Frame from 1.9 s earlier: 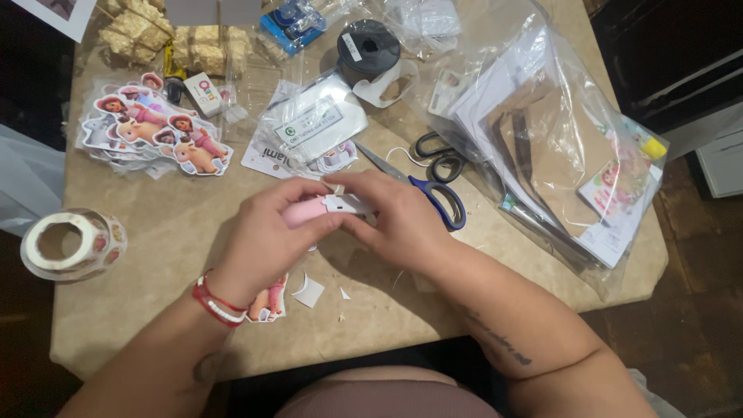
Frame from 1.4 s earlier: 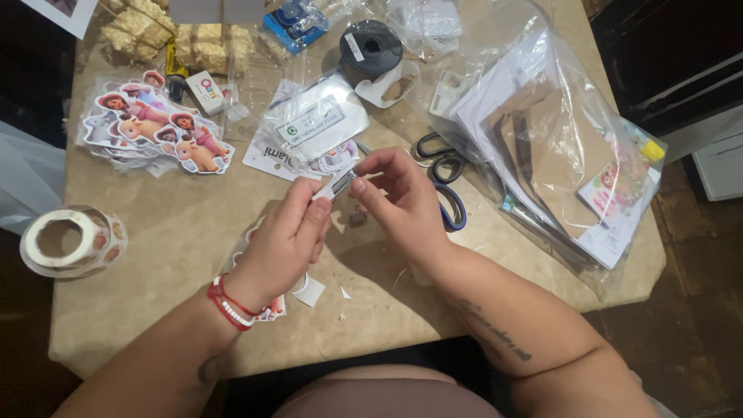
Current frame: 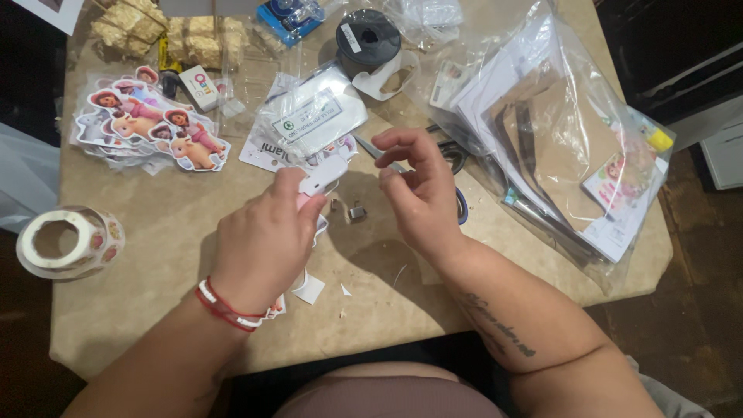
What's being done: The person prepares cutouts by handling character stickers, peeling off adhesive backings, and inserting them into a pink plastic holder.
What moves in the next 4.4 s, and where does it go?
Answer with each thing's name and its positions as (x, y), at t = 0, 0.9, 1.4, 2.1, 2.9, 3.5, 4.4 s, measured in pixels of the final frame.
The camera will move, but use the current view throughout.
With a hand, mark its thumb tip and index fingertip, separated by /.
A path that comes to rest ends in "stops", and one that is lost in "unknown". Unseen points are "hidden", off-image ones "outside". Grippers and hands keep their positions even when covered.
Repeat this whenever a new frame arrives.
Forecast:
pink and white mini stapler: (318, 183) (292, 196) (308, 207) (310, 206) (302, 208) (310, 227) (308, 227)
left hand: (323, 204)/(300, 181) (298, 180)/(306, 194) (294, 180)/(328, 193) (295, 182)/(332, 178) (290, 178)/(333, 183) (311, 198)/(330, 212) (311, 197)/(330, 215)
right hand: (382, 174)/(380, 142) (341, 202)/(343, 192) (344, 202)/(337, 188) (348, 186)/(348, 170) (348, 191)/(349, 173) (343, 212)/(332, 196) (340, 219)/(327, 198)

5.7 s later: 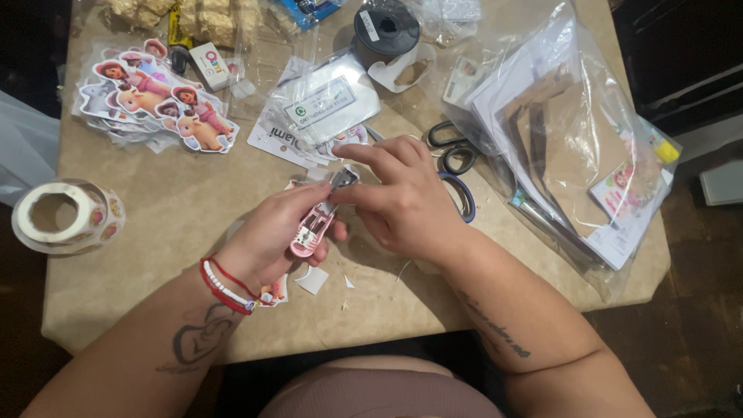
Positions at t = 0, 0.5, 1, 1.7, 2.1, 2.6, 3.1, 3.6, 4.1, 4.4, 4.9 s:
pink and white mini stapler: (323, 212) (322, 211) (325, 213) (331, 182) (343, 184) (349, 190) (353, 201) (328, 189) (321, 191) stops
left hand: (322, 182)/(341, 201) (319, 186)/(341, 203) (323, 188)/(344, 199) (333, 190)/(333, 161) (340, 200)/(337, 161) (332, 202)/(342, 180) (348, 238)/(356, 213) (309, 178)/(327, 180) (311, 176)/(332, 166) stops
right hand: (363, 209)/(337, 197) (374, 199)/(349, 183) (360, 205)/(348, 195) (351, 198)/(332, 193) (356, 191)/(333, 190) (373, 214)/(331, 184) (368, 223)/(323, 205) (356, 203)/(322, 213) (346, 207)/(340, 182) (345, 205)/(340, 174) (346, 205)/(337, 186)

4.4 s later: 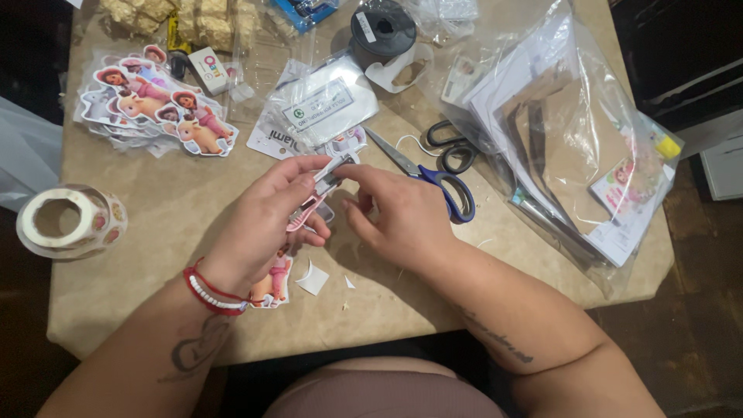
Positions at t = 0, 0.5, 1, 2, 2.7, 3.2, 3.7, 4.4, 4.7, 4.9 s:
pink and white mini stapler: (319, 192) (320, 192) (320, 193) (343, 186) (348, 183) (351, 183) (351, 183) (353, 185) (348, 185) (337, 186)
left hand: (308, 177)/(330, 166) (311, 182)/(330, 166) (313, 182)/(331, 168) (345, 214)/(344, 162) (357, 225)/(340, 155) (360, 228)/(341, 154) (364, 229)/(343, 151) (370, 233)/(346, 154) (359, 225)/(332, 147) (331, 209)/(312, 140)
right hand: (343, 205)/(337, 175) (343, 205)/(334, 187) (346, 208)/(333, 188) (358, 181)/(365, 174) (363, 175)/(365, 165) (364, 169)/(369, 164) (363, 166)/(367, 161) (364, 167)/(369, 161) (361, 175)/(364, 171) (364, 191)/(360, 183)

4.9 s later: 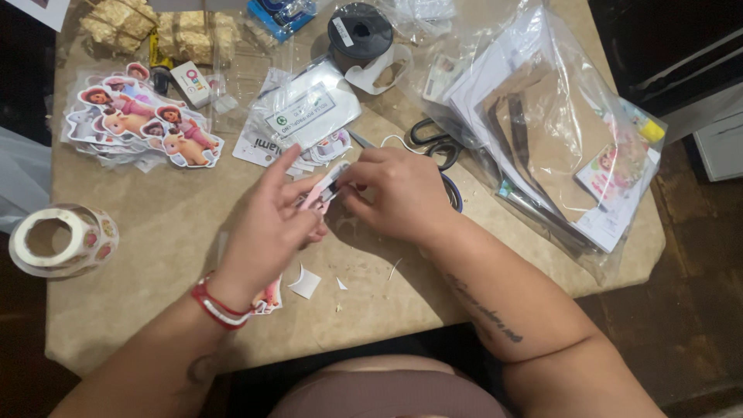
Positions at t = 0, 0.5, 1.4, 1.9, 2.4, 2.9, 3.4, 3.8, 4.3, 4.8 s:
pink and white mini stapler: (322, 190) (306, 184) (289, 162) (283, 162) (301, 178) (297, 197) (301, 197) (304, 188) (291, 169) (300, 178)
short strip of metal staples: hidden hidden hidden (352, 209) (346, 203) (338, 196) (338, 200) hidden hidden hidden
left hand: (317, 213)/(296, 146) (294, 178)/(294, 141) (292, 173)/(305, 150) (284, 169)/(299, 149) (312, 197)/(308, 163) (317, 213)/(308, 174) (321, 216)/(314, 179) (317, 212)/(315, 177) (292, 180)/(297, 159) (297, 184)/(315, 162)
right hand: (348, 194)/(344, 186) (340, 207)/(343, 196) (347, 197)/(344, 188) (354, 216)/(349, 204) (340, 192)/(339, 165) (337, 209)/(340, 183) (348, 202)/(346, 188) (353, 184)/(345, 174) (349, 199)/(326, 184) (336, 221)/(322, 199)

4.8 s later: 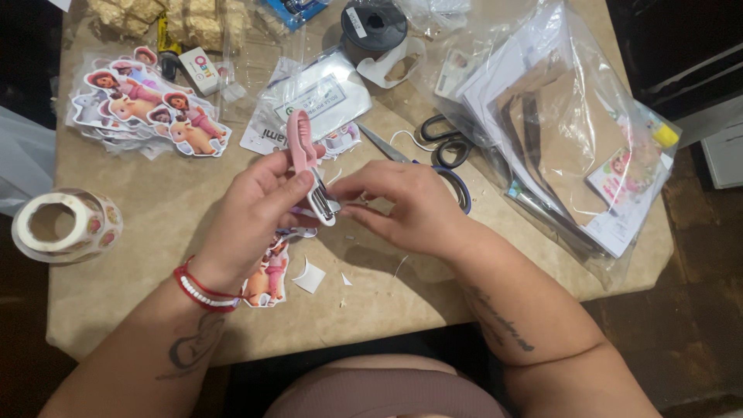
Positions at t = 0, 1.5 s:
pink and white mini stapler: (309, 170) (329, 193)
left hand: (306, 175)/(324, 153) (319, 191)/(349, 184)
right hand: (345, 215)/(332, 192) (351, 221)/(348, 212)

